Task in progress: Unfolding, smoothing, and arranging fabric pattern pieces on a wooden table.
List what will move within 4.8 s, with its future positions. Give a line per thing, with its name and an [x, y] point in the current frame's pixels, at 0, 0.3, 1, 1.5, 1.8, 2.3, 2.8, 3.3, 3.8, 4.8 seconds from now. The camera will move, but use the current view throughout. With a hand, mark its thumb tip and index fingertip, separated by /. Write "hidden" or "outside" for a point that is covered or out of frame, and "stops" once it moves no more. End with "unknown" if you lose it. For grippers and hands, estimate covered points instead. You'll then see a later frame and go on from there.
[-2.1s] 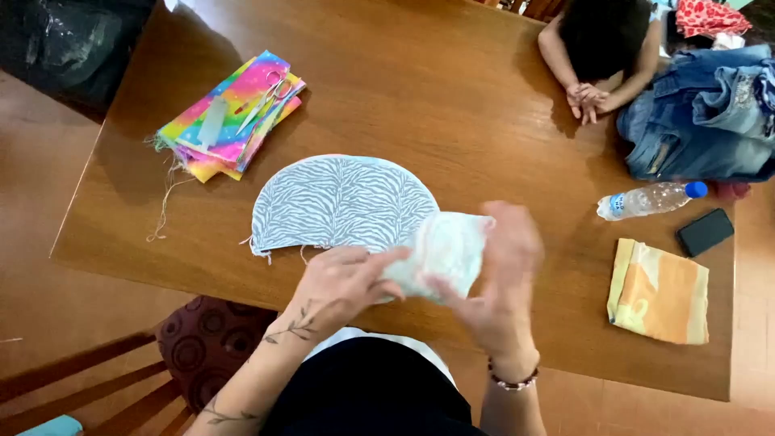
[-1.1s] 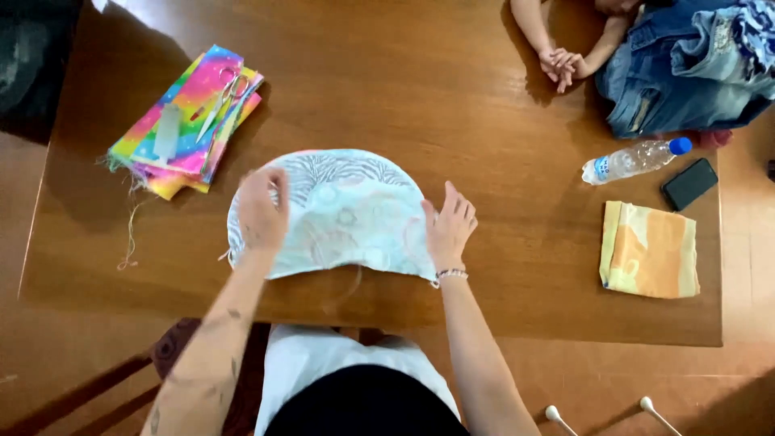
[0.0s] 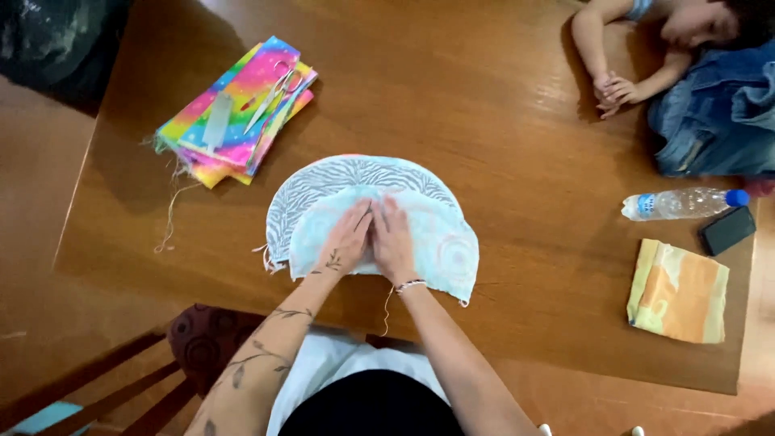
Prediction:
light blue circle-print fabric piece: [383, 236] [386, 229] [388, 230] [387, 232] [386, 232] [382, 196] [392, 118] stops
zebra-print fabric piece: [357, 177] [357, 177] [357, 177] [357, 177] [357, 177] [357, 177] [357, 177] [357, 177] [367, 217] [519, 359]
left hand: [370, 229]/[373, 213] [375, 231]/[364, 192] [350, 203]/[340, 197] [335, 191]/[328, 180] [317, 248]/[303, 245] [274, 211]/[277, 213] [319, 196]/[306, 171] [335, 261]/[327, 226] [389, 285]/[388, 272] outside
right hand: [373, 227]/[372, 202] [404, 226]/[425, 201] [446, 262]/[471, 241] [445, 262]/[473, 240] [458, 263]/[492, 251] [486, 235]/[482, 245] [448, 197]/[464, 175] [421, 253]/[449, 231] [457, 256]/[461, 259] [588, 425]/[584, 366]

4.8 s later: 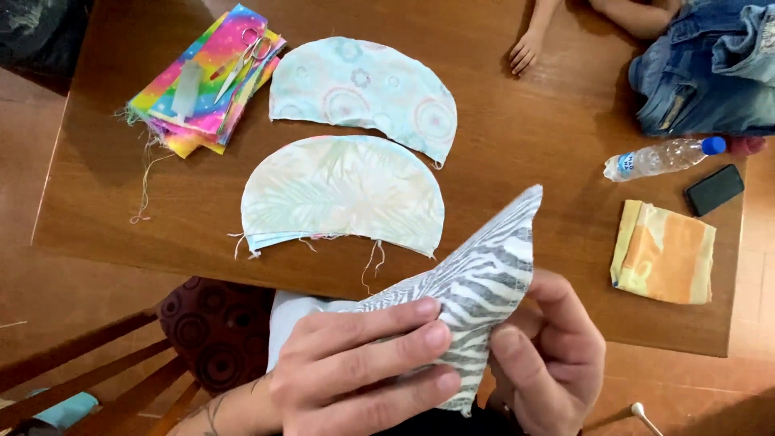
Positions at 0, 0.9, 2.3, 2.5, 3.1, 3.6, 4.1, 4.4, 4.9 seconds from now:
zebra-print fabric piece: [466, 297] [451, 345] [437, 312] [509, 256] [408, 271] [433, 274] [435, 286] [419, 322] [386, 325]
left hand: [412, 394]/[449, 380] [408, 336]/[383, 343] [435, 373]/[417, 280] [334, 278]/[349, 267] [406, 306]/[397, 307] [410, 344]/[414, 326] [358, 424]/[397, 398] [377, 416]/[398, 400] [345, 418]/[370, 414]
right hand: [507, 334]/[509, 281] [569, 330]/[549, 329] [463, 300]/[431, 291] [600, 209]/[598, 212] [490, 274]/[494, 228] [429, 333]/[452, 300] [521, 346]/[501, 344] [579, 398]/[545, 382] [475, 343]/[517, 352]

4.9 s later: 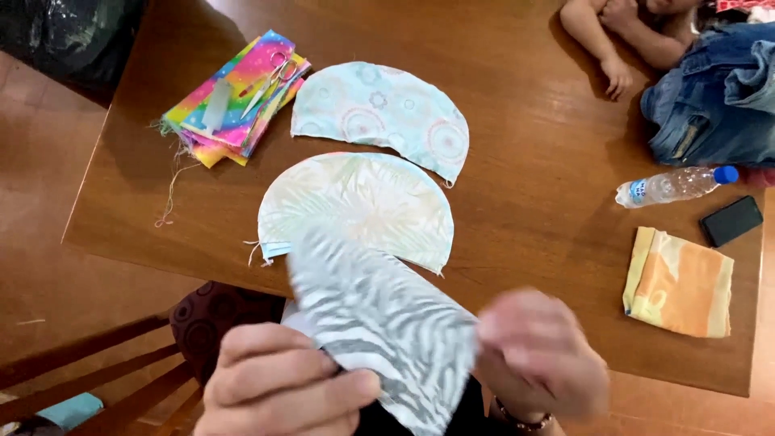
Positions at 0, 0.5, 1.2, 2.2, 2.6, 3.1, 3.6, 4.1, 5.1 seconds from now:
zebra-print fabric piece: [387, 327] [352, 270] [365, 215] [385, 263] [388, 270] [399, 227] [406, 241] [388, 246] [387, 248]
left hand: [342, 405]/[366, 404] [293, 217]/[269, 225] [423, 274]/[415, 231] [373, 253]/[377, 247] [411, 280]/[410, 262] [430, 271]/[426, 257] [421, 275]/[424, 266] [406, 279]/[404, 266] [401, 282]/[398, 271]
right hand: [473, 348]/[513, 358] [439, 266]/[434, 253] [416, 270]/[406, 258] [473, 256]/[488, 250] [395, 268]/[408, 245] [421, 263]/[419, 254] [424, 257]/[425, 274] [404, 267]/[398, 254] [398, 274]/[402, 252]

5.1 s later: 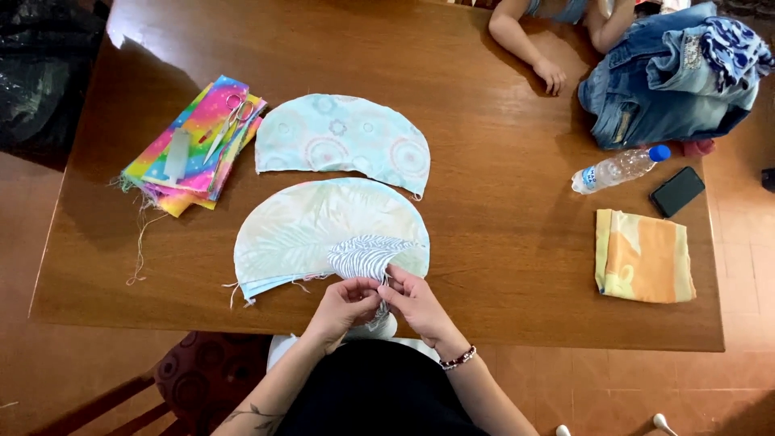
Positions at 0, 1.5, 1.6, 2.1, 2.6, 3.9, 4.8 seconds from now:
zebra-print fabric piece: [367, 266] [369, 212] [371, 216] [382, 184] [371, 219] [389, 234] [399, 241]
left hand: [385, 297]/[381, 287] [348, 232]/[347, 224] [353, 227]/[346, 221] [378, 238]/[368, 228] [329, 231]/[344, 237] [278, 203]/[325, 207] [357, 240]/[362, 260]
right hand: [381, 290]/[383, 268] [375, 231]/[367, 235] [360, 253]/[347, 249] [398, 220]/[396, 191] [333, 272]/[366, 262] [422, 254]/[413, 230] [428, 240]/[397, 230]

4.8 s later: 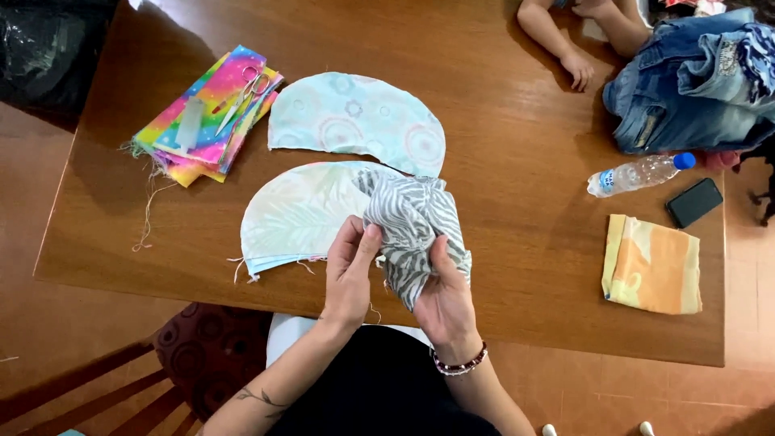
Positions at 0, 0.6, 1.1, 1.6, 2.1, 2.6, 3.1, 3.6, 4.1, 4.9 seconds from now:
zebra-print fabric piece: [414, 230] [403, 230] [402, 228] [396, 233] [384, 230] [376, 227] [372, 224] [390, 225] [415, 218] [389, 210]
left hand: [372, 226]/[375, 246] [363, 224]/[373, 240] [358, 226]/[357, 248] [362, 236]/[364, 254] [350, 241]/[355, 249] [352, 247]/[360, 226] [348, 232]/[354, 231] [371, 237]/[347, 210] [396, 255]/[396, 202] [375, 220]/[378, 185]
right hand: [443, 232]/[412, 219] [427, 228]/[397, 219] [421, 246]/[392, 228] [431, 247]/[398, 226] [430, 232]/[386, 224] [426, 231]/[392, 226] [416, 242]/[379, 230] [437, 232]/[404, 213] [403, 252]/[397, 260] [398, 252]/[419, 211]

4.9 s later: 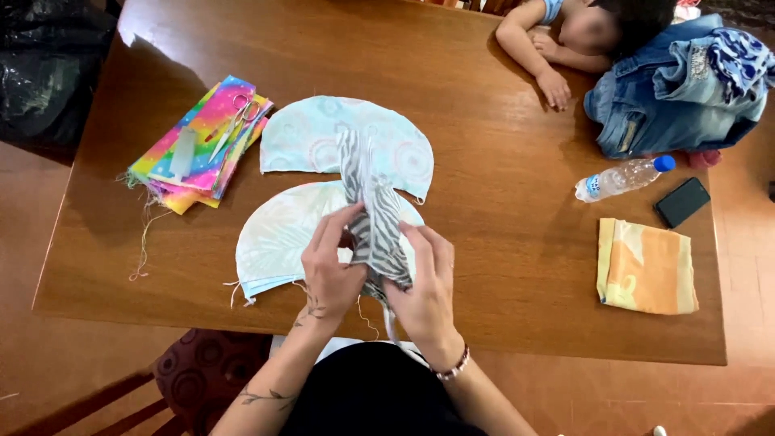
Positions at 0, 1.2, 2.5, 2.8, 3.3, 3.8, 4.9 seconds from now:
zebra-print fabric piece: [375, 226] [336, 258] [364, 360] [371, 356] [373, 294] [374, 302] [389, 345]
left hand: [363, 237]/[363, 203] [334, 240]/[325, 230] [348, 343]/[326, 336] [362, 337]/[332, 331] [360, 330]/[357, 329] [357, 286]/[365, 279] [390, 393]/[381, 381]
right hand: [387, 267]/[404, 226] [343, 255]/[344, 251] [379, 351]/[418, 342] [401, 346]/[430, 329] [384, 327]/[407, 320] [377, 336]/[396, 329] [399, 338]/[402, 334]

